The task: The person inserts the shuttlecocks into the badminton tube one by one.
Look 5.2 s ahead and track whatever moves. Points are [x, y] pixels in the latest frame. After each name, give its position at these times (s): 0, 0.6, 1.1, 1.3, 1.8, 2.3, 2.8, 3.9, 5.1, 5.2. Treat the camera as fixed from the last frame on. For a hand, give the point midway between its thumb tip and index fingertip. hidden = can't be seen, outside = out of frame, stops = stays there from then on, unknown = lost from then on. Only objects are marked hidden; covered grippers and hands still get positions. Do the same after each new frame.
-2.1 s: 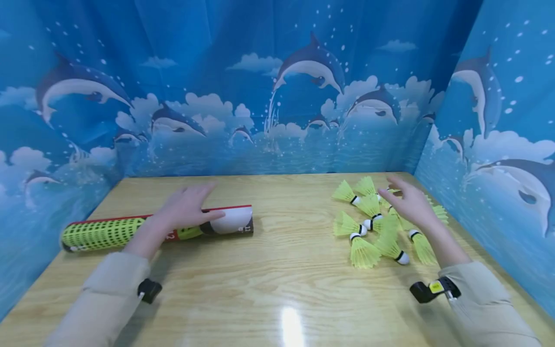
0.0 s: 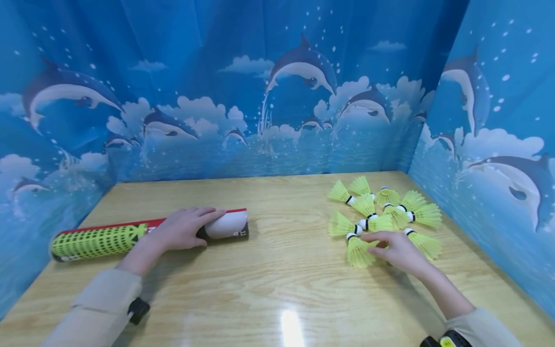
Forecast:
red and green badminton tube: [151, 234] [157, 228] [170, 224] [173, 222] [182, 224] [188, 223] stops
yellow shuttlecock: [359, 251] [357, 245] [344, 230] [334, 225] [312, 214] [293, 215] [284, 217] [279, 211] hidden hidden
left hand: [215, 228] [217, 224] [226, 222] [228, 221] [234, 224] [239, 224] stops
right hand: [363, 244] [365, 235] [353, 220] [344, 214] [322, 204] [301, 204] [290, 209] [278, 209] [310, 205] [317, 205]

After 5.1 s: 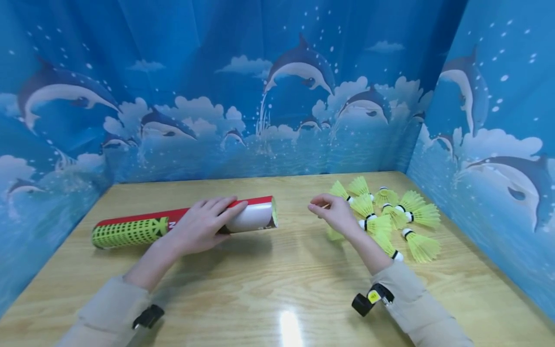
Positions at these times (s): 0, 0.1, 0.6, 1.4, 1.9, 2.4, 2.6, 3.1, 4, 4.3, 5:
yellow shuttlecock: [336, 233] [336, 233] [336, 233] [339, 234] [331, 231] [329, 231] [331, 230] [334, 226] [318, 220] [307, 216] [284, 216]
right hand: [309, 205] [316, 206] [336, 211] [337, 218] [334, 219] [335, 217] [336, 215] [342, 213] [328, 209] [319, 205] [294, 206]

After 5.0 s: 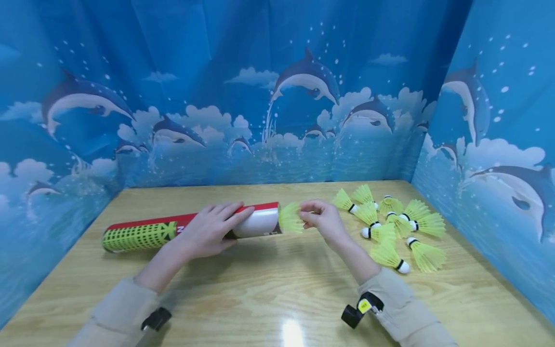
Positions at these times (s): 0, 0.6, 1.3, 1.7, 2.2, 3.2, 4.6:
right hand: [299, 212] [293, 213] [287, 212] [283, 213] [279, 213] [284, 213] [355, 213]

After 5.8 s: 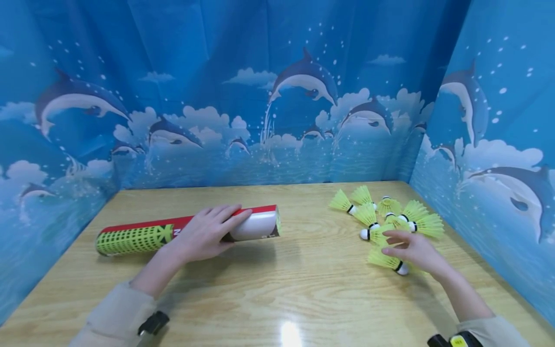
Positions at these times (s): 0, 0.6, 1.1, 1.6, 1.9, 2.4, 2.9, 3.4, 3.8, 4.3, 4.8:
yellow shuttlecock: [387, 259] [384, 261] [380, 261] [368, 248] [357, 241] [340, 227] [322, 218] [304, 213] [292, 214] [287, 216] [284, 218]
right hand: [382, 243] [377, 246] [379, 247] [378, 240] [369, 234] [353, 227] [334, 219] [317, 216] [306, 217] [297, 221] [292, 224]

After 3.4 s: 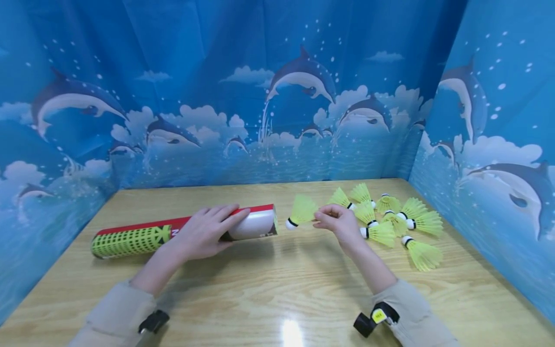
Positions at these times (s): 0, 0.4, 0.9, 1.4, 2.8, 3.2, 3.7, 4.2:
yellow shuttlecock: [301, 212] [289, 213] [284, 215] [281, 217] [276, 220] [276, 221] hidden hidden
right hand: [315, 215] [303, 216] [295, 220] [290, 223] [277, 229] [277, 230] [301, 227] [337, 220]

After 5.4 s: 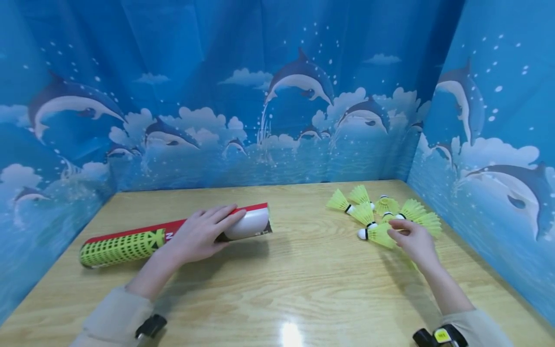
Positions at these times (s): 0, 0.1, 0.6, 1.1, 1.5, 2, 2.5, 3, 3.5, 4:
yellow shuttlecock: [378, 234] [378, 234] [375, 235] [368, 229] [347, 225] [322, 216] [299, 216] [279, 217] [274, 215] [274, 216]
right hand: [389, 227] [388, 228] [384, 230] [378, 221] [357, 216] [331, 209] [307, 209] [286, 214] [280, 216] [280, 217]

